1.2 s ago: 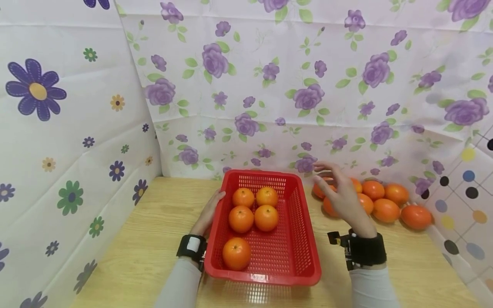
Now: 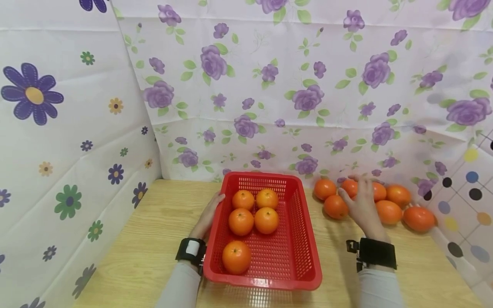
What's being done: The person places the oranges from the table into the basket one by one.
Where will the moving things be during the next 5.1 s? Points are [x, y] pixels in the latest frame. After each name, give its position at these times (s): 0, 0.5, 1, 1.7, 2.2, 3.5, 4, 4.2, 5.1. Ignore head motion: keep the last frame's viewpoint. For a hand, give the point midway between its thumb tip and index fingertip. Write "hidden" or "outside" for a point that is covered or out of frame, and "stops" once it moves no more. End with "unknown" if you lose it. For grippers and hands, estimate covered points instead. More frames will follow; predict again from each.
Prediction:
orange: [335, 206] [335, 206] [335, 206] [333, 208] [332, 209] hidden [327, 187] [321, 187] [291, 197]
right hand: [339, 181] [333, 190] [327, 196] [325, 202] [323, 206] unknown

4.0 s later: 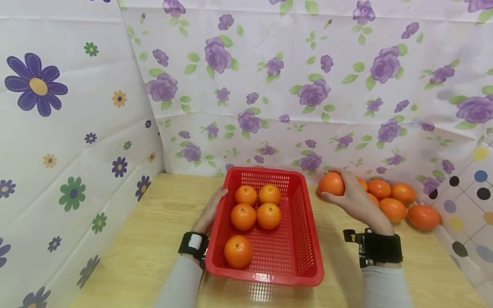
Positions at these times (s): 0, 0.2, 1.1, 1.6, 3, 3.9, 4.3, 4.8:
orange: [332, 185] [326, 184] [295, 193] [278, 208] [264, 241] [266, 248] [267, 248] [270, 248]
right hand: [319, 181] [314, 181] [284, 194] [268, 208] [254, 239] [254, 245] [255, 244] [256, 240]

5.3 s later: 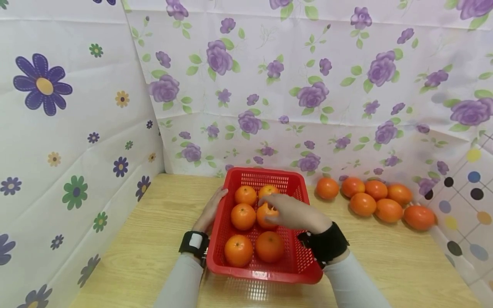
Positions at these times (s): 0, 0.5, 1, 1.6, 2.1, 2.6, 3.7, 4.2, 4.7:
right hand: [258, 212] [279, 183] [302, 171] [331, 167] [326, 174] [322, 180] [316, 183] unknown

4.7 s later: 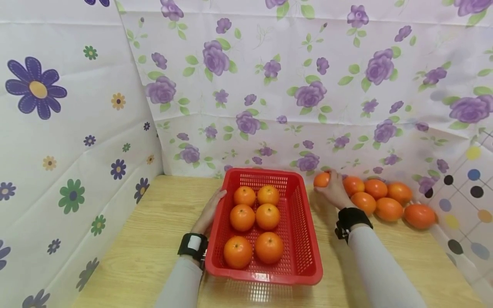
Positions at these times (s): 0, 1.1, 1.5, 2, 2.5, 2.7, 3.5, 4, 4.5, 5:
orange: hidden [323, 166] [316, 160] [303, 159] [284, 166] [277, 172] [260, 187] [256, 195] [258, 203] [261, 208]
yellowish orange: [267, 195] [267, 195] [267, 195] [267, 195] [267, 195] [267, 195] hidden hidden [278, 193] [281, 196]
orange: [267, 216] [267, 216] [267, 216] [267, 216] [267, 216] [267, 216] [267, 216] [268, 218] [277, 224] [282, 226]

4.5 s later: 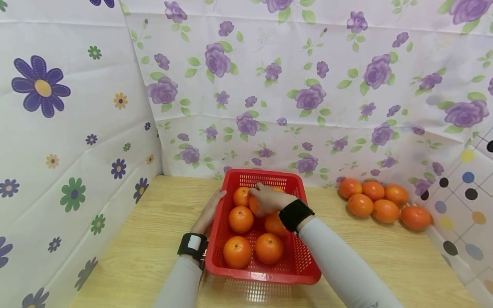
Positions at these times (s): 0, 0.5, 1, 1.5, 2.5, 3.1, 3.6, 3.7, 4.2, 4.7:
right hand: [249, 202] [252, 203] [252, 204] [252, 200] [264, 183] [284, 172] [301, 172] [305, 172] [323, 176] [338, 185]

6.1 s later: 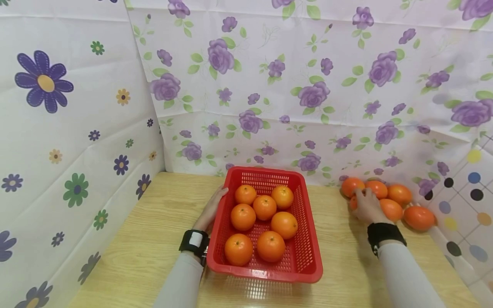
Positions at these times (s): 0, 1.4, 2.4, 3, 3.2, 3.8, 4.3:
orange: [360, 203] [342, 179] [307, 174] [289, 183] [283, 187] [268, 203] [263, 214]
right hand: [348, 200] [332, 176] [298, 171] [280, 179] [273, 184] [259, 200] [253, 212]

